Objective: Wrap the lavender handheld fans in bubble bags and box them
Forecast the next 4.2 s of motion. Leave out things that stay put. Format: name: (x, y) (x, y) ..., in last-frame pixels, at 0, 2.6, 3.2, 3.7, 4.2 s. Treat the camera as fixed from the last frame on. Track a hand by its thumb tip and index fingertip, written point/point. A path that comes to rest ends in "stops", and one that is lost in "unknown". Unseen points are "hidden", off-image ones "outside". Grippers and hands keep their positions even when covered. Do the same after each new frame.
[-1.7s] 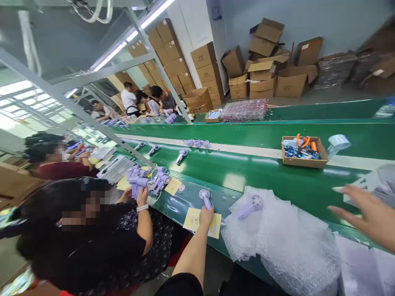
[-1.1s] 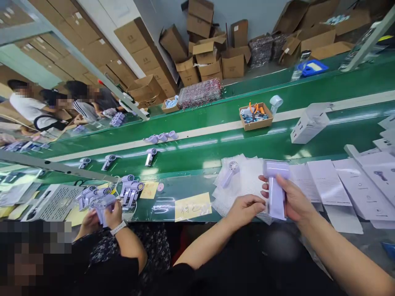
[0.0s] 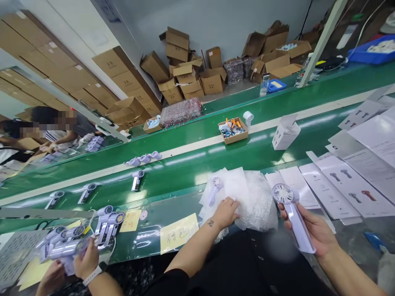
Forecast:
lavender handheld fan: (293, 214) (250, 186) (246, 138) (248, 140) (244, 139)
clear bubble bag: (238, 196) (251, 185) (245, 138) (247, 139) (243, 139)
white fan box: hidden hidden (266, 140) (273, 138) (276, 138)
left hand: (239, 215)/(239, 202) (236, 171)/(233, 172) (239, 137)/(234, 139) (241, 137)/(235, 139) (235, 138)/(233, 138)
right hand: (291, 205)/(283, 202) (391, 167)/(389, 170) (255, 151)/(252, 140) stops

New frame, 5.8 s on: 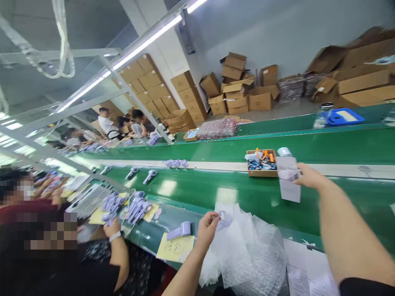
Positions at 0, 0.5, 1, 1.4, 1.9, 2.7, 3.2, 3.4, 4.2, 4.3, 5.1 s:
lavender handheld fan: (180, 231) (176, 234) (179, 226) (245, 292) outside outside outside outside outside outside outside
clear bubble bag: hidden hidden hidden hidden hidden hidden (232, 243) (233, 245) (227, 260) (233, 249) outside
white fan box: (289, 180) (382, 200) stops
left hand: (219, 217)/(218, 216) (179, 248)/(176, 232) (183, 238)/(180, 234) outside/(236, 273) (233, 271)/(233, 271) outside/(235, 271) (231, 283)/(231, 269) (229, 267)/(232, 270) outside outside outside/(230, 276)

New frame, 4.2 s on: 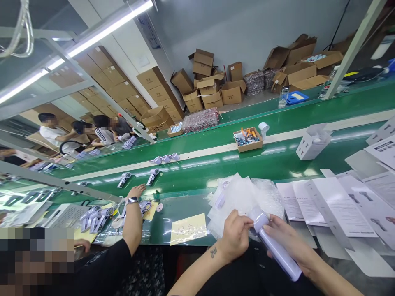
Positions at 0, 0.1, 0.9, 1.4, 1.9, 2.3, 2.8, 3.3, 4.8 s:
lavender handheld fan: (275, 245) (278, 249) (276, 225) (260, 212) (242, 188) (255, 146) (270, 146) (274, 153) hidden
clear bubble bag: (244, 201) (247, 193) (270, 223) (253, 208) (241, 186) (253, 148) (268, 146) (271, 153) hidden
white fan box: hidden hidden hidden hidden (331, 183) (262, 148) (277, 138) (278, 138) (284, 148)
left hand: (247, 223)/(254, 223) (255, 231)/(262, 230) (260, 222)/(255, 197) (251, 195)/(246, 198) (229, 172)/(228, 172) (247, 147)/(244, 146) (271, 148)/(271, 143) (274, 155)/(271, 149) (237, 228)/(240, 224)
right hand: (264, 223)/(262, 215) (264, 221)/(262, 213) (299, 220)/(290, 227) (341, 231)/(353, 236) (300, 187)/(308, 187) (265, 158)/(264, 150) (267, 159)/(265, 150) (272, 157)/(271, 149) (273, 212)/(271, 209)

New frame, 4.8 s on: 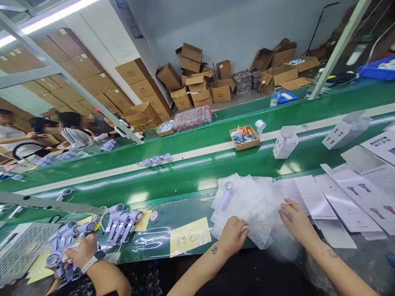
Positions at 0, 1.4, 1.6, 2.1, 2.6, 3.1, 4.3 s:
clear bubble bag: (248, 206) (247, 207) (241, 211) (217, 239) (222, 255) (228, 226) hidden
left hand: (248, 231)/(249, 226) (239, 229)/(240, 221) (233, 236)/(234, 228) (203, 256)/(207, 252) (223, 272)/(227, 266) (204, 262)/(207, 254) (235, 226)/(237, 212)
right hand: (281, 210)/(279, 207) (262, 214)/(260, 211) (256, 221)/(252, 214) (233, 236)/(233, 234) (233, 254)/(237, 256) (248, 216)/(243, 205) (273, 205)/(271, 198)

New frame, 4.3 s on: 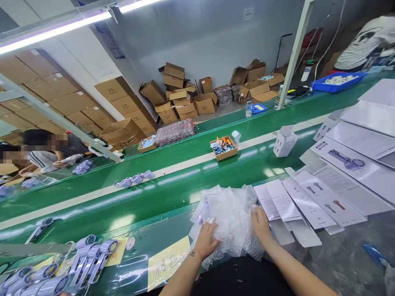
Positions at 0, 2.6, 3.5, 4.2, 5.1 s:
left hand: (217, 241)/(218, 226) (199, 197)/(198, 199) (234, 222)/(233, 209) (220, 206)/(222, 203) (204, 219)/(201, 211)
right hand: (250, 213)/(249, 206) (277, 184)/(270, 185) (263, 193)/(256, 192) (249, 216)/(246, 210) (219, 197)/(221, 188)

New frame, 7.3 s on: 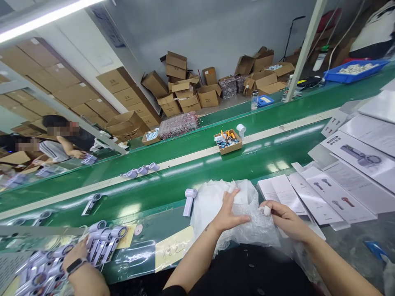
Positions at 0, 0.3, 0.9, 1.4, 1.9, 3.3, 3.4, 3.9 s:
clear bubble bag: (256, 218) (243, 208) (223, 208) (221, 206) hidden hidden hidden hidden
clear bubble bag: hidden hidden (256, 213) (262, 214) (230, 204) hidden hidden hidden
clear bubble bag: hidden hidden hidden hidden hidden hidden (240, 211) (220, 210)
left hand: (247, 217)/(242, 197) (239, 210)/(237, 209) (206, 208)/(205, 207) (224, 213)/(221, 206) (228, 212)/(226, 211) (231, 215)/(231, 209) (235, 220)/(236, 212) (209, 213)/(209, 214)
right hand: (267, 212)/(266, 213) (251, 193)/(249, 186) (248, 199)/(252, 196) (263, 202)/(259, 195) (236, 193)/(234, 191) unknown

